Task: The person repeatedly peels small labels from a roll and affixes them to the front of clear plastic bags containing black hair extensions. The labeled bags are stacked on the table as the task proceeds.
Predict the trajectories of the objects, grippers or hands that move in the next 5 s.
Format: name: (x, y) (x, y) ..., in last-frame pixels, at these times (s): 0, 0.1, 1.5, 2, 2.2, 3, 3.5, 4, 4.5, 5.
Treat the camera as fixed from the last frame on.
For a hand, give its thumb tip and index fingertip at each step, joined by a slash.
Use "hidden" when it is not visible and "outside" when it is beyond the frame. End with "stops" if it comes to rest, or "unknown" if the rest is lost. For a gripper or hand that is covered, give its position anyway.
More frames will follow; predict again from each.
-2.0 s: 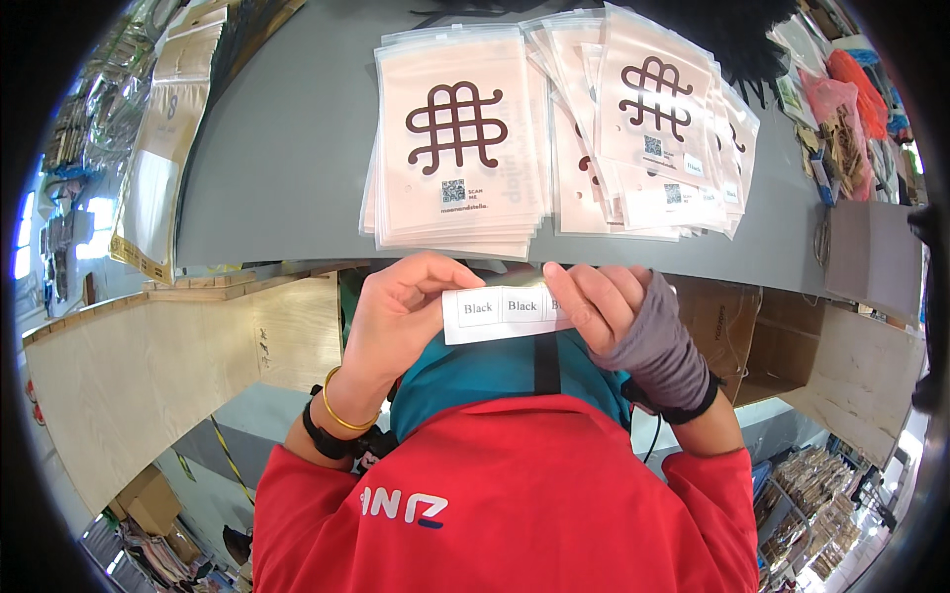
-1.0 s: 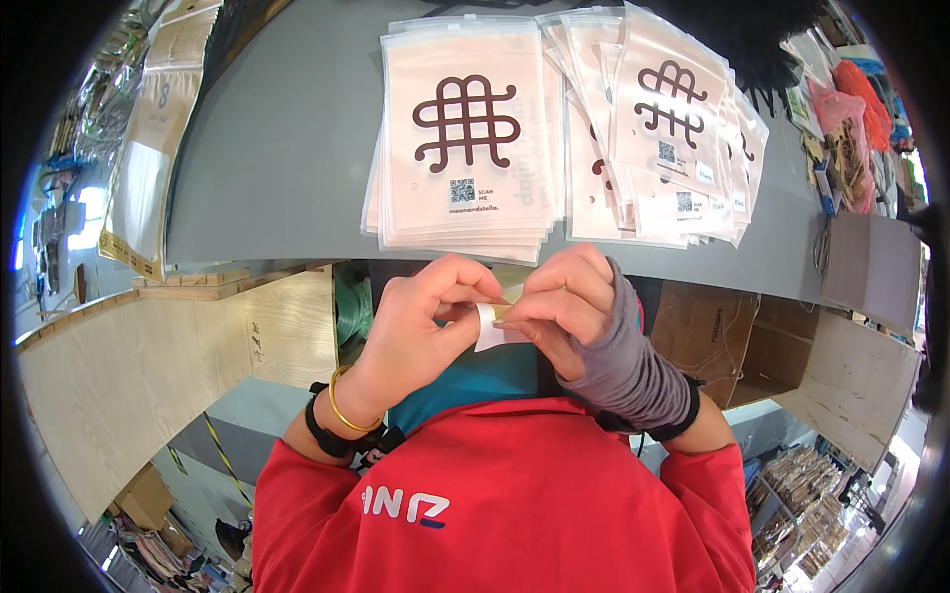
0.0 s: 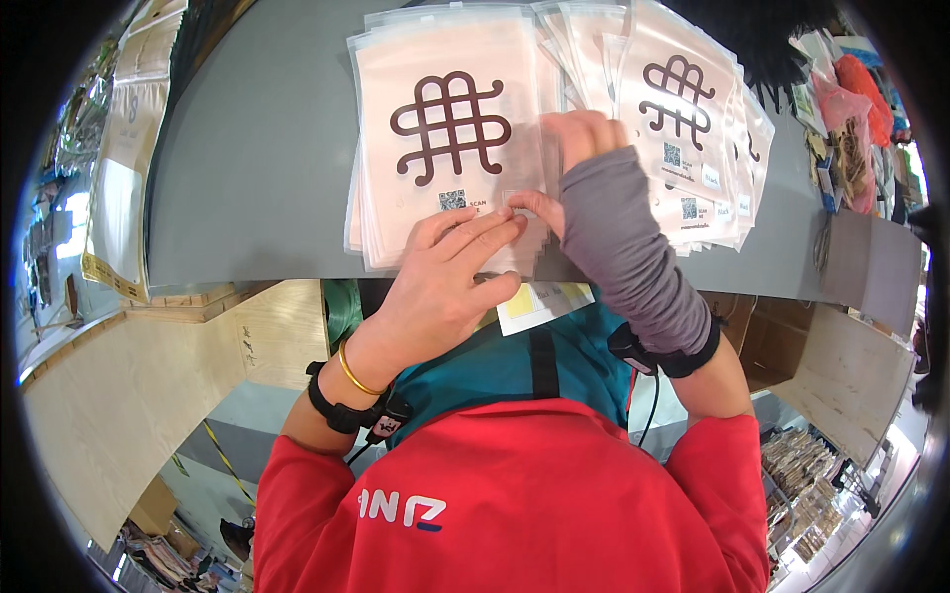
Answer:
yellow label backing sheet: (528, 304) (528, 305) (526, 381) (491, 376) (493, 364) (510, 317) (515, 321) (544, 353) (507, 371) (465, 355)
small white 'Black' label: (520, 209) (522, 210) (714, 175) (714, 175) (714, 175) (714, 175) (714, 175) hidden hidden hidden
small white 'Black' label: (549, 296) (547, 297) (526, 335) (512, 331) (510, 331) (521, 227) (537, 221) (617, 215) (702, 213) (702, 213)
small white 'Black' label: hidden hidden hidden hidden hidden hidden (547, 306) (549, 322) (533, 330) (514, 333)
pink zip bag with knot logo: (450, 141) (455, 142) (679, 106) (679, 106) (679, 106) (679, 106) (679, 106) hidden hidden hidden
pink zip bag with knot logo: hidden hidden (457, 154) (457, 154) (457, 154) (457, 154) (472, 150) (669, 136) stops
left hand: (487, 286)/(497, 285) (488, 287)/(497, 287) (508, 344)/(510, 332) (498, 340)/(489, 334) (495, 336)/(484, 325) (473, 294)/(487, 294) (481, 301)/(486, 300) (465, 337)/(456, 339) (496, 347)/(497, 318) (464, 326)/(434, 327)
right hand: (517, 184)/(542, 145) (519, 175)/(551, 136) (519, 364)/(530, 322) (509, 356)/(526, 340) (517, 343)/(533, 338) (509, 215)/(519, 197) (539, 140)/(559, 140) (632, 208)/(628, 168) (519, 346)/(530, 314) (519, 325)/(524, 319)

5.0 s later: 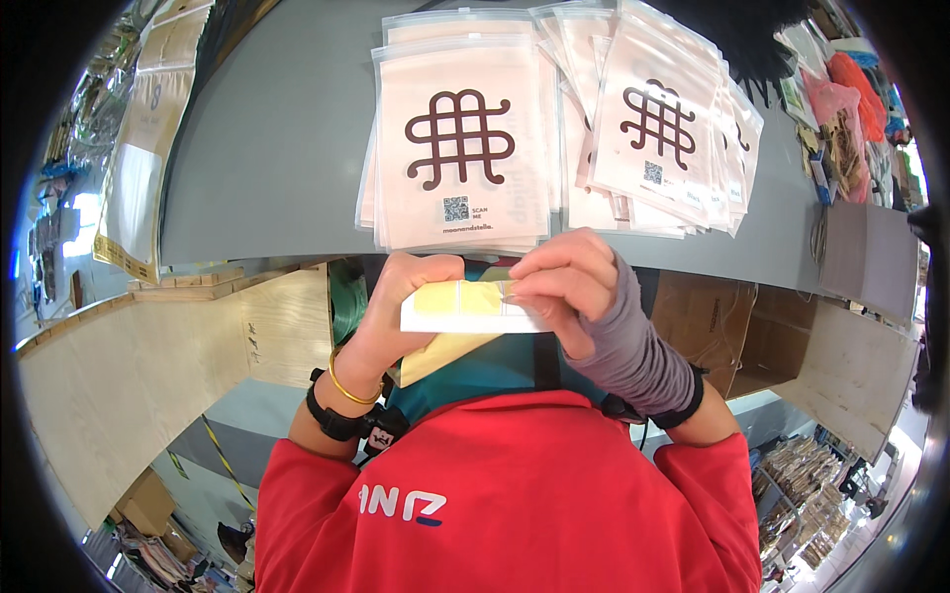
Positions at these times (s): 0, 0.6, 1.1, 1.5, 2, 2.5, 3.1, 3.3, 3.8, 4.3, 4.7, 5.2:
yellow label backing sheet: (468, 311) (493, 307) (511, 293) (695, 289) (788, 371) hidden hidden hidden hidden hidden hidden hidden
small white 'Black' label: (693, 196) (693, 196) (693, 196) (693, 196) (693, 196) (686, 187) (636, 162) (628, 157) (712, 159) hidden hidden hidden
small white 'Black' label: (515, 298) (520, 214) (516, 214) (513, 214) (513, 214) (501, 212) (536, 162) (532, 172) (522, 199) (511, 227) hidden hidden
pink zip bag with knot logo: (658, 130) (658, 130) (658, 130) (658, 130) (658, 130) (661, 118) (603, 95) (593, 88) (669, 30) hidden hidden hidden
neat stack of pink zip bags: (459, 144) (459, 144) (459, 144) (459, 144) (459, 144) (454, 126) (469, 110) (467, 107) (455, 122) (456, 134) (292, 130) (163, 165)
fanned pile of pink zip bags: (650, 133) (650, 133) (650, 133) (650, 133) (650, 133) (639, 122) (591, 95) (583, 88) (630, 22) (477, 73) (309, 43) (173, 126)
left hand: (468, 303)/(439, 305) (463, 310)/(450, 297) (463, 288)/(443, 280) (441, 266)/(419, 180) (410, 119)/(357, 106) (411, 106)/(390, 97) (448, 108)/(431, 71) (452, 106)/(434, 71) (427, 116)/(423, 88) (421, 113)/(432, 93) (255, 118)/(258, 77) (141, 158)/(133, 150)
right hand: (521, 297)/(525, 287) (515, 208)/(518, 200) (503, 249)/(507, 193) (750, 331)/(746, 316) (633, 225)/(652, 205) (690, 112)/(711, 133) (644, 92)/(665, 91) (640, 85)/(657, 85) (708, 51)/(682, 37) (506, 123)/(525, 94) (544, 118)/(540, 111) (581, 114)/(583, 66)

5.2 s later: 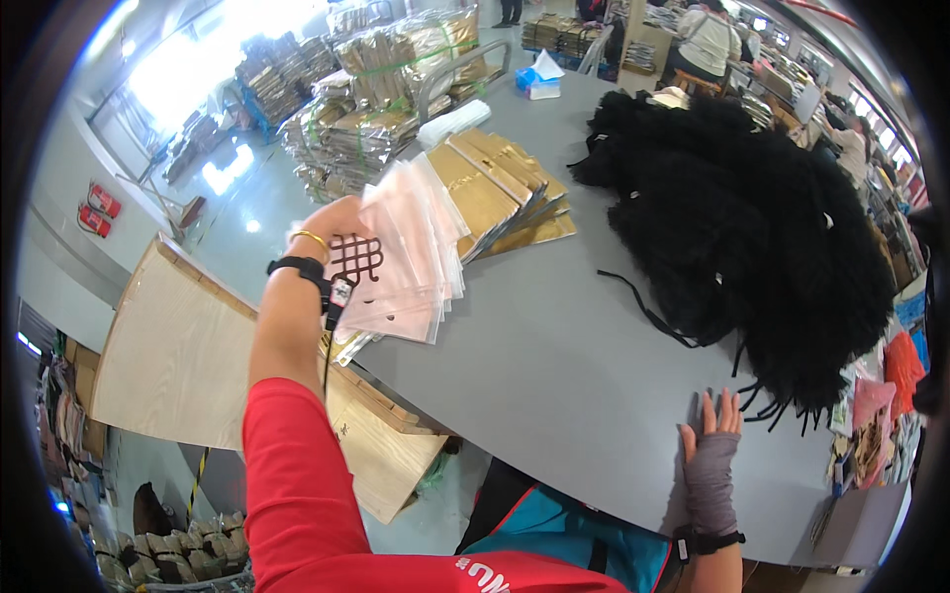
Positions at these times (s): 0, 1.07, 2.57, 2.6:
neat stack of pink zip bags: (378, 259) (377, 292) stops
fanned pile of pink zip bags: (413, 245) (410, 272) stops
black hair extension piece: (671, 285) (705, 295) (770, 462) (770, 462)
right hand: (692, 429)/(709, 397) (712, 283)/(717, 281) (654, 485)/(664, 483) (659, 489)/(669, 487)

